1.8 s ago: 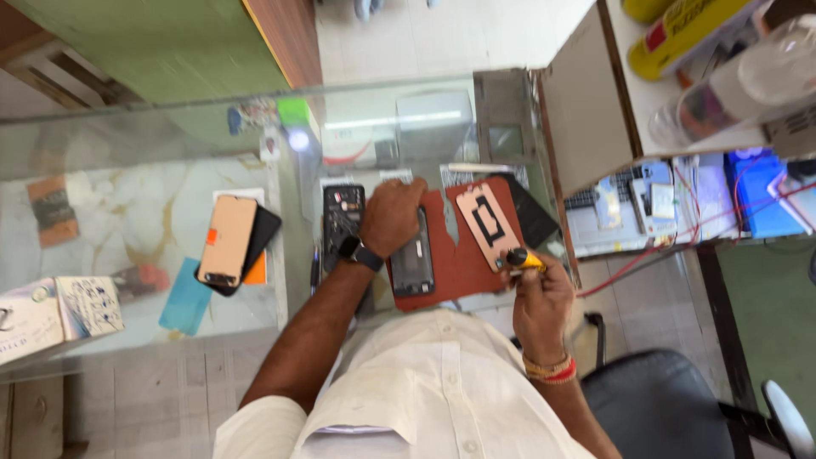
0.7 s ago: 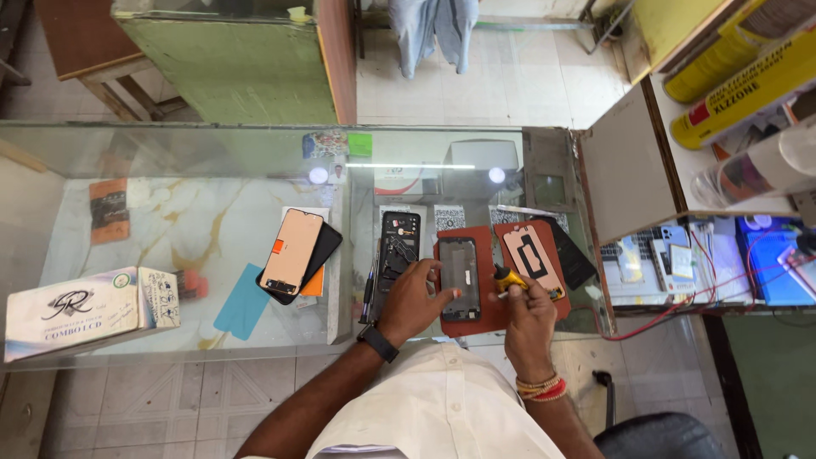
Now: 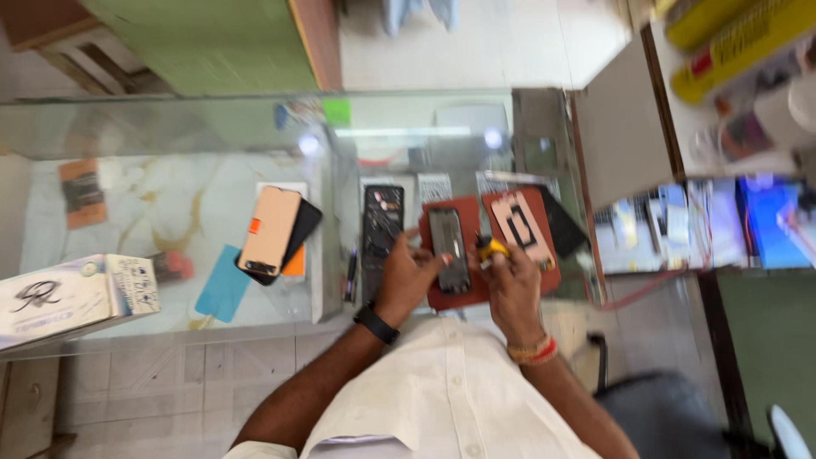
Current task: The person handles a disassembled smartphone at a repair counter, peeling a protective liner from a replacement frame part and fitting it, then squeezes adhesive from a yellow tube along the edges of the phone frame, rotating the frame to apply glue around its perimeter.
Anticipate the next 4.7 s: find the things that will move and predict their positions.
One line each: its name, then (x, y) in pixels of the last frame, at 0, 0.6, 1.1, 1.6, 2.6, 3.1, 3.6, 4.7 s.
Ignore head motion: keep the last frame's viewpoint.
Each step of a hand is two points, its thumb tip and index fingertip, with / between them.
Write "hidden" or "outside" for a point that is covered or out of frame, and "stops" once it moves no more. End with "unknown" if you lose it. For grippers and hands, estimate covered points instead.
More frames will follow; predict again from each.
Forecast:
dark grey phone frame: (449, 250) (463, 253) (442, 264) (434, 261) (449, 270) (457, 277) (456, 273) (316, 246)
yellow glue tube: (493, 249) (499, 238) (479, 256) (473, 252) (467, 242) (457, 250) (468, 246) (522, 258)
left hand: (450, 257)/(424, 230) (461, 251)/(459, 220) (442, 258)/(450, 250) (410, 241)/(449, 236) (416, 228)/(457, 223) (425, 238)/(463, 239) (422, 231)/(465, 231) (264, 238)/(312, 205)
right hand: (495, 250)/(484, 238) (507, 245)/(491, 232) (487, 263)/(473, 251) (488, 256)/(468, 243) (472, 250)/(482, 235) (463, 255)/(470, 246) (470, 251)/(482, 239) (519, 264)/(528, 257)

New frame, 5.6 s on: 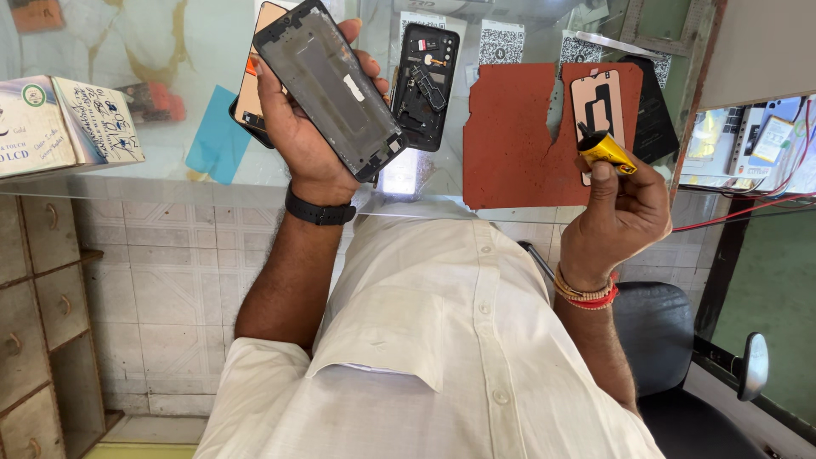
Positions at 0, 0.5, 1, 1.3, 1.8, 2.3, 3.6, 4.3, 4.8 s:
dark grey phone frame: (329, 91) (330, 87) (329, 93) (333, 93) (338, 98) (338, 103) (351, 111) (447, 125) (508, 156)
yellow glue tube: (607, 153) (612, 151) (605, 156) (603, 157) (604, 161) (608, 168) (612, 170) (603, 161) (532, 152)
left hand: (257, 67)/(323, 26) (257, 63)/(326, 22) (259, 72)/(326, 31) (259, 74)/(325, 32) (255, 85)/(344, 47) (258, 86)/(333, 46) (271, 95)/(350, 53) (379, 78)/(467, 70) (459, 99)/(542, 113)
right hand: (602, 160)/(614, 153) (607, 160)/(620, 156) (603, 164)/(615, 158) (599, 165)/(611, 159) (600, 170)/(611, 163) (604, 175)/(615, 167) (610, 179)/(620, 171) (598, 169)/(609, 162) (531, 161)/(549, 147)

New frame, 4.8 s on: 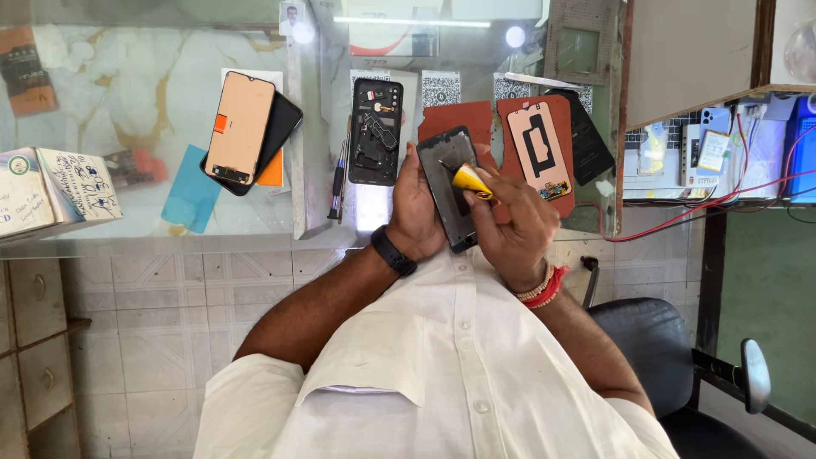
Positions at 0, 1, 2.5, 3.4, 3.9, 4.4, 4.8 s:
dark grey phone frame: (456, 187) (462, 200) stops
yellow glue tube: (472, 181) (456, 174) stops
left hand: (405, 141)/(480, 147) (416, 148)/(481, 154) (420, 152)/(483, 156) stops
right hand: (473, 189)/(485, 175) (457, 183)/(469, 172) stops

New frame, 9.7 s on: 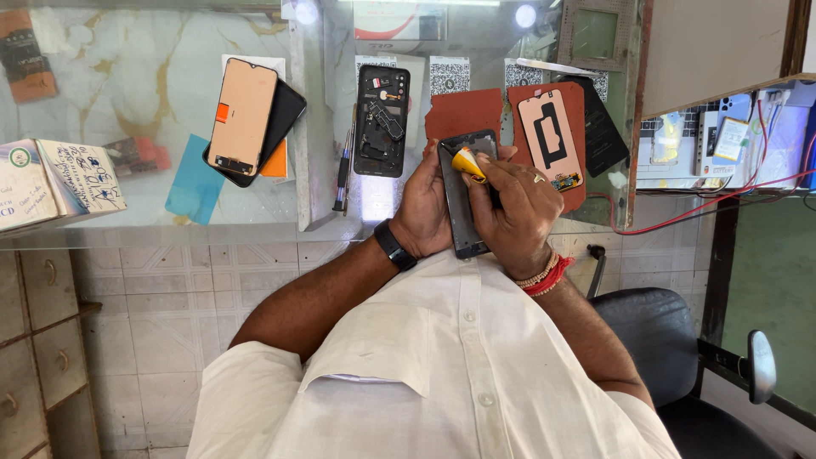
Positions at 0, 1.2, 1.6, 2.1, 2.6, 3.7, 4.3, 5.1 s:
yellow glue tube: (468, 164) (466, 169) (465, 171) (465, 175) (465, 175) (464, 185) (464, 195) (464, 201)
left hand: (428, 138)/(497, 142) (431, 140)/(502, 148) (436, 138)/(508, 155) (438, 137)/(512, 159) (438, 138)/(512, 159) (440, 141)/(507, 153) (436, 146)/(503, 156) (433, 145)/(499, 152)
right hand: (471, 173)/(482, 160) (469, 175)/(480, 167) (468, 178)/(477, 172) (469, 183)/(478, 174) (470, 182)/(479, 175) (468, 192)/(474, 184) (469, 200)/(473, 191) (469, 209)/(473, 200)

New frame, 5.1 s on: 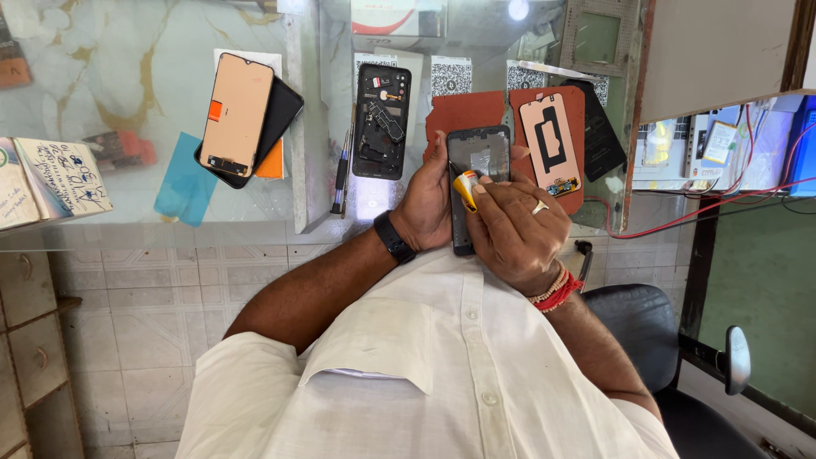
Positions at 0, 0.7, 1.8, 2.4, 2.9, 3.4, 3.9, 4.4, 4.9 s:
dark grey phone frame: (482, 190) (484, 183) (489, 173) (490, 168) (490, 163) (486, 158) (487, 150) (487, 141) (485, 135)
yellow glue tube: (468, 189) (469, 193) (473, 198) (474, 203) (475, 203) (474, 206) (475, 207) stops
left hand: (435, 130)/(503, 139) (437, 121)/(519, 135) (443, 112)/(531, 128) (437, 106)/(534, 123) (435, 103)/(533, 117) (433, 99)/(529, 112) (434, 93)/(529, 105) (433, 85)/(532, 96) (431, 78)/(534, 89)
right hand: (472, 197)/(477, 187) (474, 201)/(478, 192) (477, 205)/(481, 195) (479, 209)/(483, 199) (481, 212)/(484, 201) (482, 214)/(484, 203) stops

